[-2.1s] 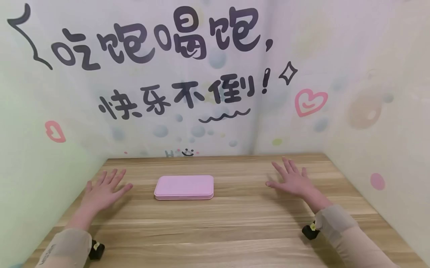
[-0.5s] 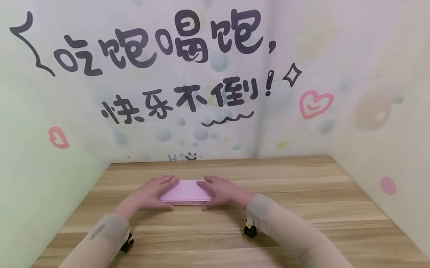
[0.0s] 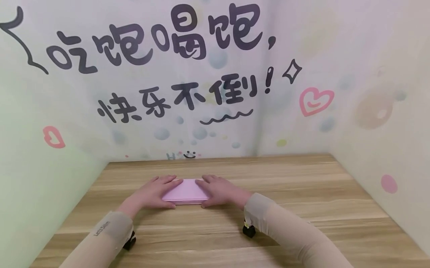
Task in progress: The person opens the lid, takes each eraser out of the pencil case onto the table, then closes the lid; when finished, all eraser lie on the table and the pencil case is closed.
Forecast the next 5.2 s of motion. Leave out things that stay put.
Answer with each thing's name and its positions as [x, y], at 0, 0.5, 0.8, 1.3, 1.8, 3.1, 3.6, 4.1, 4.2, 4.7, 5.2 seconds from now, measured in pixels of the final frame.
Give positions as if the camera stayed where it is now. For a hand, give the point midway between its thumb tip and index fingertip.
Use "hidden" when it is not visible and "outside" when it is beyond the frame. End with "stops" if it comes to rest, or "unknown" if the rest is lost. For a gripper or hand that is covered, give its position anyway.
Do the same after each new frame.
pink pencil case: [185, 191] [186, 192] [186, 192] [186, 191] [188, 191] [187, 185] stops
left hand: [179, 192] [181, 192] [181, 192] [181, 192] [177, 191] [163, 180] [164, 184] stops
right hand: [197, 192] [196, 193] [196, 192] [194, 191] [198, 186] [212, 165] [212, 168] [212, 178] [212, 178] [213, 178] [216, 176]

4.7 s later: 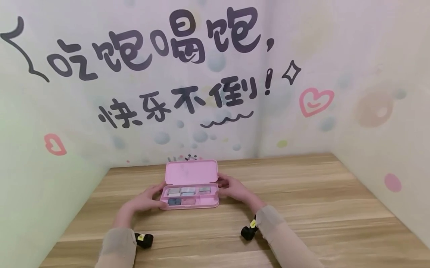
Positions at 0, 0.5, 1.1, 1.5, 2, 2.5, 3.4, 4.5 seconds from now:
gray-green eraser: [205, 190] [205, 190] [205, 190] [205, 190] [205, 189] [205, 189] [205, 187] [225, 176]
right hand: [215, 181] [218, 179] [209, 183] [206, 188] [205, 189] [204, 189] [205, 186] [223, 176]

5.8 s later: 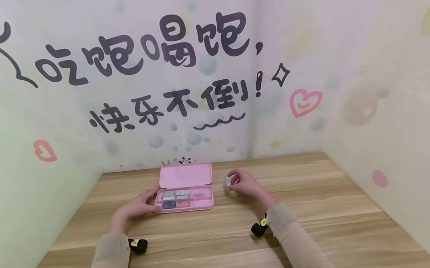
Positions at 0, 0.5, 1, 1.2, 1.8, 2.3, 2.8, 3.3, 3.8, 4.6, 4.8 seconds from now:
right hand: [227, 182] [227, 186] [226, 188] [226, 188] [226, 189] [227, 186] [212, 186] [201, 188] [198, 192] stops

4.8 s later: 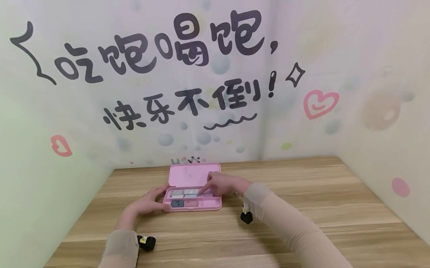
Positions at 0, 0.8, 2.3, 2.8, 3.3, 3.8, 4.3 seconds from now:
purple eraser: [206, 194] [209, 190] [235, 179] [246, 180] [248, 184] [248, 187] [247, 188]
right hand: [206, 193] [208, 189] [234, 180] [247, 181] [248, 185] [248, 187] [247, 188]

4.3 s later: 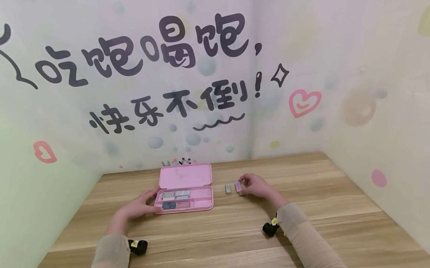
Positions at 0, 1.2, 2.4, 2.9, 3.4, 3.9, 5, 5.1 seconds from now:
light blue eraser: [183, 197] [183, 197] [183, 197] [183, 197] [183, 197] [183, 197] [192, 185] [196, 185]
right hand: [238, 187] [205, 187] [183, 193] [182, 195] [181, 196] [182, 196] [194, 185] [196, 184]

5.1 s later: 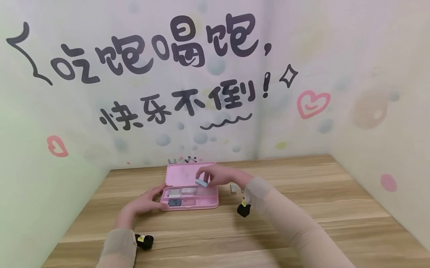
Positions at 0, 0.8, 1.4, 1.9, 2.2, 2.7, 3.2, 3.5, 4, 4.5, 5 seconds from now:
light blue eraser: [202, 183] [231, 178] [247, 181] [254, 184] [254, 185] [254, 186] [253, 186] [253, 186] [254, 187] hidden hidden
right hand: [202, 183] [231, 178] [248, 182] [254, 184] [254, 186] [253, 186] [253, 187] [253, 185] [230, 178] [202, 181] [191, 186]

